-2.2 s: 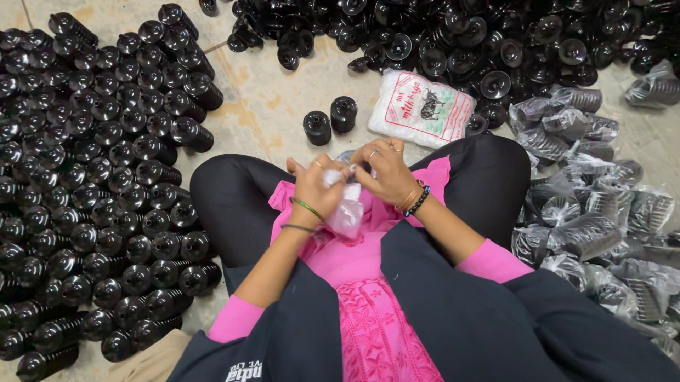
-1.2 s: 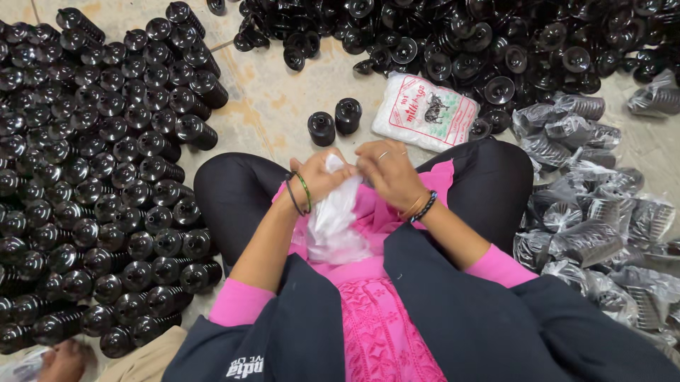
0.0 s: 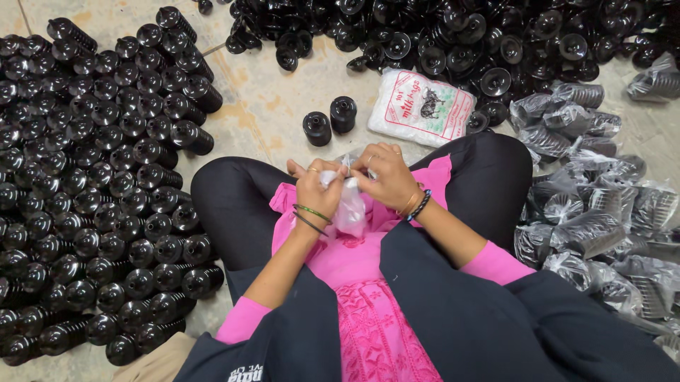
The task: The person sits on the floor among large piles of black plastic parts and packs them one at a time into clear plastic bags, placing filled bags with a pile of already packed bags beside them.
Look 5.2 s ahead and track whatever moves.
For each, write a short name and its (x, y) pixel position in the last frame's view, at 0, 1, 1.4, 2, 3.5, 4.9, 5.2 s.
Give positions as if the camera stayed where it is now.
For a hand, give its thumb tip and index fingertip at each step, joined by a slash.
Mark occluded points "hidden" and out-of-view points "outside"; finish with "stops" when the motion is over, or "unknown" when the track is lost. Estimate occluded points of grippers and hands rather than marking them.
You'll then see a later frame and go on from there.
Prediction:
bunch of clear plastic bags: (348, 208) (339, 215) (341, 209) (336, 213) (360, 145) (331, 183) (346, 183)
black ribbed part in clear bag: (351, 163) (350, 157) (369, 155) hidden hidden hidden hidden
black ribbed plastic part: (342, 114) (342, 114) (342, 114) (342, 114) (342, 114) (342, 114) (343, 127)
left hand: (340, 170)/(333, 171) (337, 162)/(338, 167) (340, 162)/(339, 166) (350, 163)/(348, 159) (347, 97)/(344, 112) (332, 131)/(338, 129) (330, 141)/(324, 140)
right hand: (355, 176)/(358, 172) (349, 176)/(352, 165) (388, 148)/(391, 146) (420, 168)/(424, 153) (368, 98)/(365, 101) (362, 121)/(368, 125) (358, 134)/(356, 139)

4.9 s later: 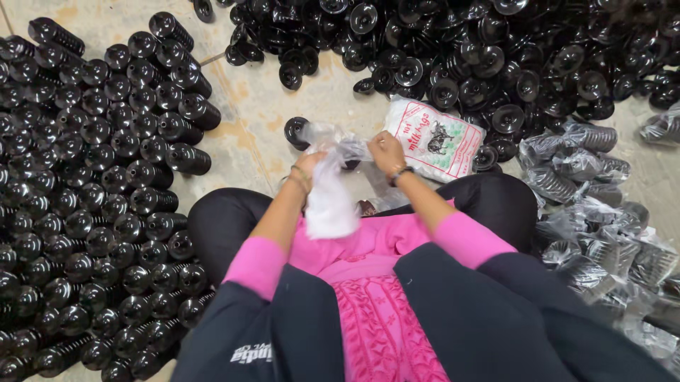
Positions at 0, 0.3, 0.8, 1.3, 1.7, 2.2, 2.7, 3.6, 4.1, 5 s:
bunch of clear plastic bags: (330, 202) (345, 199) (341, 201) (339, 201) (358, 248) (344, 231) (319, 246) (355, 248) (333, 247) (341, 246)
black ribbed plastic part: (350, 159) (347, 162) (355, 180) (352, 176) (379, 261) (360, 305) (357, 338) (347, 299) (347, 310) (363, 363)
left hand: (333, 149)/(340, 145) (330, 156)/(324, 152) (341, 143)/(344, 144) (342, 146)/(347, 155) (383, 199)/(382, 199) (350, 186)/(340, 187) (352, 196)/(346, 193) (350, 185)/(344, 186) (341, 185)/(338, 185) (352, 206)/(343, 204)
right hand: (365, 139)/(371, 143) (360, 151)/(358, 155) (361, 136)/(358, 139) (394, 161)/(400, 160) (389, 188)/(391, 184) (357, 195)/(356, 188) (360, 212)/(360, 208) (363, 207)/(363, 191) (365, 221)/(362, 219) (364, 228)/(365, 224)

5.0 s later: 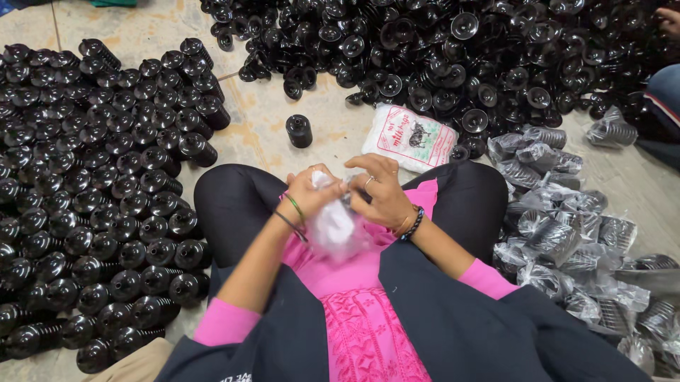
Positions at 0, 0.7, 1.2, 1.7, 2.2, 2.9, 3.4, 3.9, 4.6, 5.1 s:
bunch of clear plastic bags: (334, 225) (337, 233) (334, 228) (322, 224) (317, 222) (330, 207) (337, 210) (332, 213) (337, 208) (338, 204)
black ribbed plastic part: (352, 195) (354, 194) (349, 184) (463, 221) hidden hidden hidden hidden hidden hidden
left hand: (344, 185)/(336, 185) (339, 185)/(332, 186) (333, 184)/(326, 187) (324, 174)/(329, 181) (298, 180)/(305, 181) (326, 160)/(320, 170) (327, 161)/(324, 178) (329, 174)/(327, 164) (335, 171)/(327, 170) (333, 168)/(325, 148)
right hand: (355, 195)/(356, 189) (352, 192)/(355, 184) (367, 185)/(370, 184) (458, 193)/(457, 198) (319, 163)/(318, 140) (339, 162)/(333, 157) (342, 166)/(342, 166) (345, 174)/(342, 168) (358, 165)/(356, 159) (357, 166)/(353, 161)

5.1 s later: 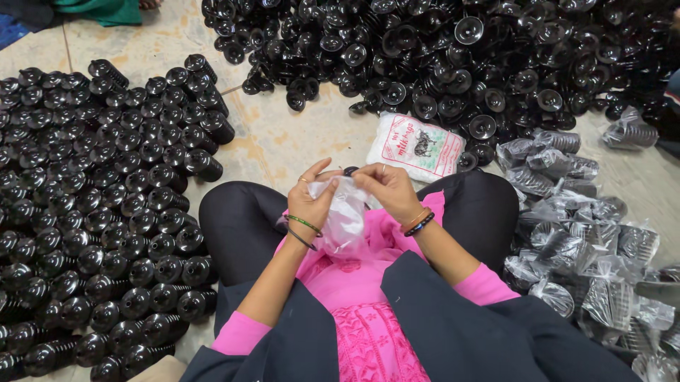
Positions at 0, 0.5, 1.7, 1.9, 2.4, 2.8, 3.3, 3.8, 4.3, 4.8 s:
bunch of clear plastic bags: (343, 218) (341, 226) (350, 224) (351, 223) (320, 232) (323, 233) (335, 269) (345, 251) (351, 241) (352, 243)
black ribbed plastic part: (351, 173) (351, 173) (354, 188) (353, 185) (353, 209) (350, 178) (366, 217) (351, 199) stops
left hand: (336, 181)/(329, 162) (337, 190)/(336, 194) (339, 183)/(334, 184) (338, 181)/(333, 182) (331, 171)/(338, 173) (329, 166)/(335, 173) (360, 212)/(350, 210) (346, 201)/(338, 203) (356, 210)/(351, 207) (346, 197)/(343, 200)
right hand: (361, 178)/(357, 173) (360, 171)/(359, 183) (362, 171)/(366, 178) (359, 185)/(354, 185) (366, 163)/(364, 164) (381, 191)/(381, 189) (366, 207)/(364, 192) (358, 212)/(362, 208) (363, 210)/(363, 208) (360, 208)/(360, 198)

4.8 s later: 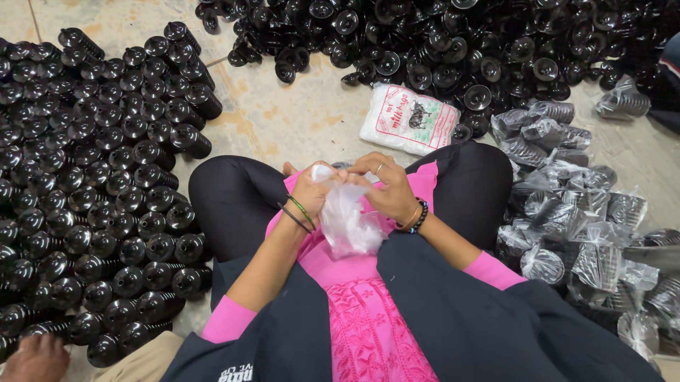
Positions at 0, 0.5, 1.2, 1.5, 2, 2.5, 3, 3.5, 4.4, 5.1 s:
bunch of clear plastic bags: (347, 218) (328, 216) (335, 217) (324, 221) (336, 220) (343, 220) (333, 218) (323, 201) (366, 216) (329, 220)
black ribbed plastic part: (342, 169) (336, 166) (342, 174) (342, 174) (342, 174) (346, 169) (439, 162) hidden hidden hidden
bunch of four black ribbed parts: hidden hidden hidden hidden hidden hidden hidden hidden (215, 84) (303, 132)
left hand: (340, 172)/(337, 174) (329, 166)/(325, 169) (339, 180)/(332, 178) (331, 187)/(327, 188) (338, 190)/(333, 183) (339, 176)/(333, 176) (344, 176)/(335, 178) (335, 152)/(327, 151) (381, 185)/(381, 189) (344, 185)/(339, 183)
right hand: (355, 181)/(355, 171) (360, 185)/(359, 178) (347, 184)/(346, 180) (347, 193)/(345, 189) (345, 186)/(349, 184) (351, 181)/(354, 179) (473, 166)/(470, 158) (414, 153)/(414, 135) (180, 71)/(190, 62) (281, 130)/(285, 106)

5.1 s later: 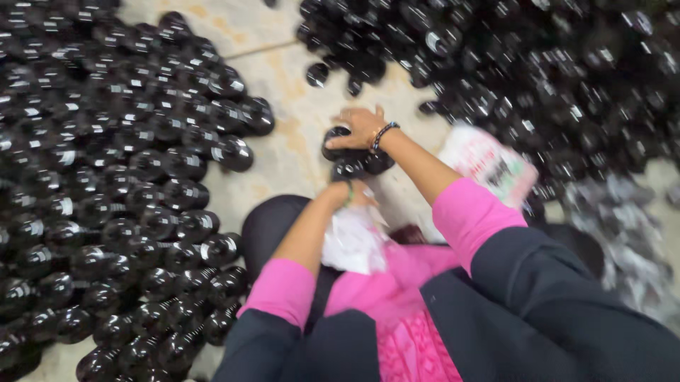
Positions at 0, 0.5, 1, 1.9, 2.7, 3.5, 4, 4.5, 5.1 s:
bunch of clear plastic bags: (354, 240) (303, 224) (298, 235) (317, 241) (329, 227) (344, 247) (368, 243) (366, 251) (372, 251)
loose clear plastic bag: (447, 224) (447, 224) (447, 224) (447, 224) (447, 224) (447, 224) (444, 209) (442, 195) (445, 196)
left hand: (378, 209)/(368, 199) (331, 187)/(323, 184) (328, 196)/(326, 193) (346, 199)/(343, 195) (352, 187)/(353, 188) (366, 204)/(365, 205) (396, 215)/(395, 215) (410, 217)/(409, 215) (406, 206)/(403, 207)
right hand: (328, 144)/(334, 113) (551, 266)/(571, 255) outside outside (551, 284)/(559, 271) (533, 236)/(546, 232) (410, 226)/(414, 213) (417, 184)/(426, 174) (428, 197)/(433, 182)

